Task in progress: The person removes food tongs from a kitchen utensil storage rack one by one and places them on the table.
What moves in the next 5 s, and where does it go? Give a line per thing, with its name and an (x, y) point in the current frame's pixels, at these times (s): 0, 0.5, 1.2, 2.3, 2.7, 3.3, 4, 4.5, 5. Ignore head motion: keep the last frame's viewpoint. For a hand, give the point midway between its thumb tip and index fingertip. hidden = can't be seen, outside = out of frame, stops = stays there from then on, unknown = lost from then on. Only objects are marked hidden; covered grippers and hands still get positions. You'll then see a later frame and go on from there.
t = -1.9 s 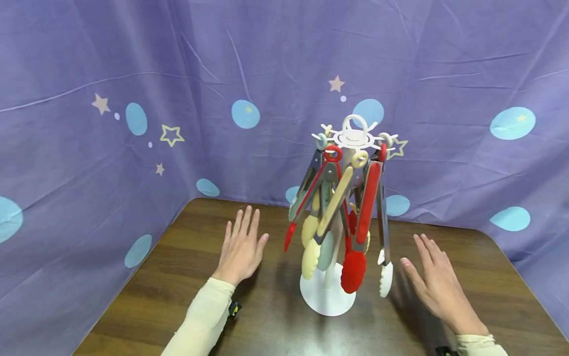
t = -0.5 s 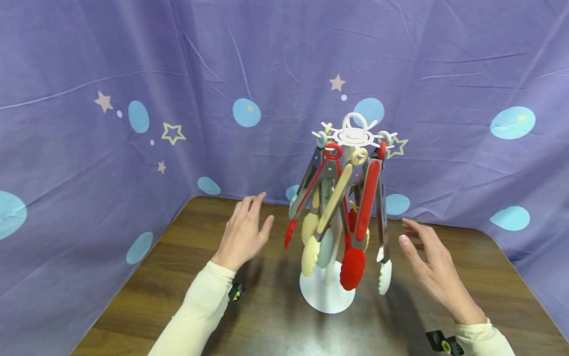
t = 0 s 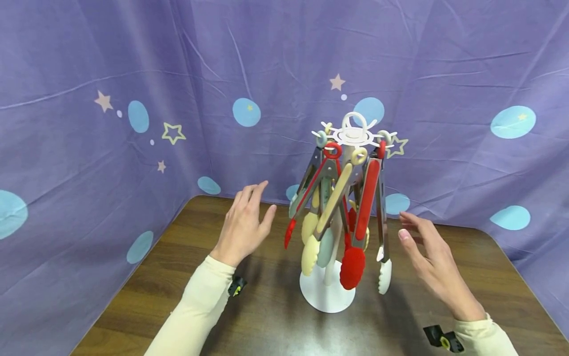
left hand: (264, 194) (269, 186) (275, 174) (289, 151) (297, 142) (324, 131) (354, 123) (361, 119) (364, 119)
right hand: (395, 223) (395, 221) (392, 212) (383, 207) (384, 203) (385, 199) (391, 203) (393, 208) (391, 210)

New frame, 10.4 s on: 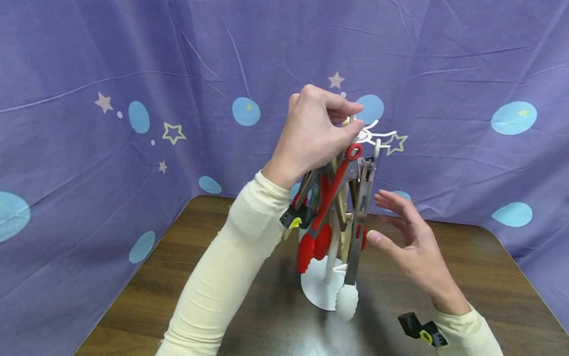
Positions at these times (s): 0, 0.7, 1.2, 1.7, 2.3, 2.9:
right hand: (368, 212) (353, 215) (349, 214) (348, 215) (347, 216) (350, 212)

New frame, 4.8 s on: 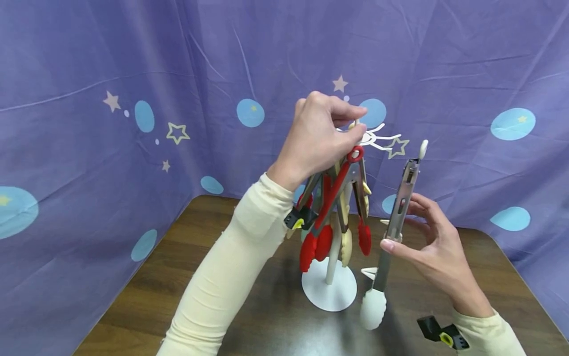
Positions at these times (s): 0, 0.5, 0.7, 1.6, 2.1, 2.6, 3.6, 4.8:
steel tongs with white tips: (395, 228) (415, 229) (420, 228) (443, 229) (449, 234) (458, 236) (473, 247) (476, 251)
right hand: (387, 219) (409, 218) (414, 217) (435, 219) (443, 224) (452, 227) (470, 235) (473, 240)

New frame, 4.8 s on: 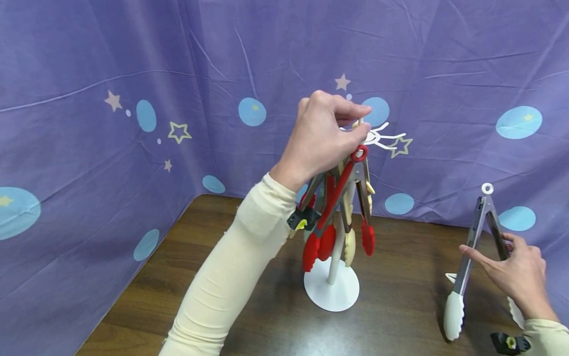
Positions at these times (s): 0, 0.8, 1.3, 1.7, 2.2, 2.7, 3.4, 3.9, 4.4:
steel tongs with white tips: (480, 252) (477, 256) (476, 259) (475, 262) (475, 267) (476, 271) (476, 277) stops
right hand: (477, 241) (472, 245) (470, 247) (469, 249) (469, 253) (470, 259) (468, 265) (469, 270) (469, 272)

